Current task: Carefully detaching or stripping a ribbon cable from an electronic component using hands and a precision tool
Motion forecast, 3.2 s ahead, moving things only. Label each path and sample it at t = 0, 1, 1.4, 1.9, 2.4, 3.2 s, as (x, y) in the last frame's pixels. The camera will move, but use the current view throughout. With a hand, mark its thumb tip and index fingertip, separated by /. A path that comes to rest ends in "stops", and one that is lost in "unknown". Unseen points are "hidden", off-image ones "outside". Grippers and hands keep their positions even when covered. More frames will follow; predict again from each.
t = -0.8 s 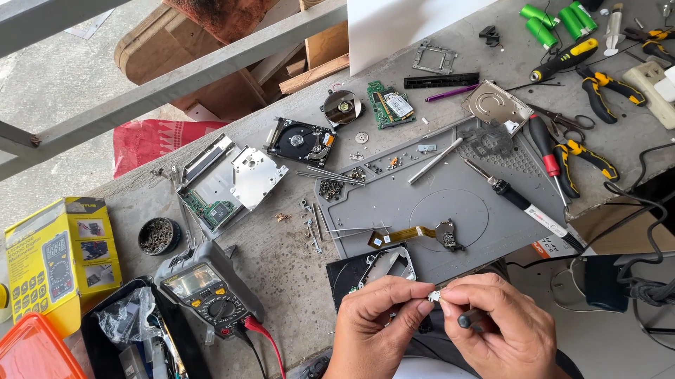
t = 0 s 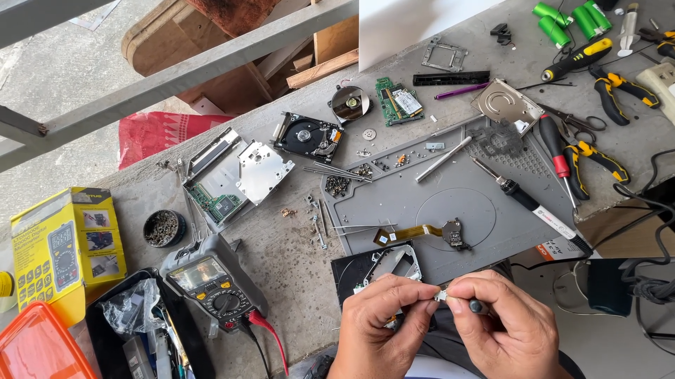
black precision screwdriver: (478, 307) (470, 302) (478, 291) (473, 293) (469, 297) (464, 292)
right hand: (456, 294)/(455, 297) (450, 292)/(451, 295) (451, 288)/(449, 291) (449, 293)/(446, 300) (448, 298)/(444, 306) (442, 299)/(438, 300)

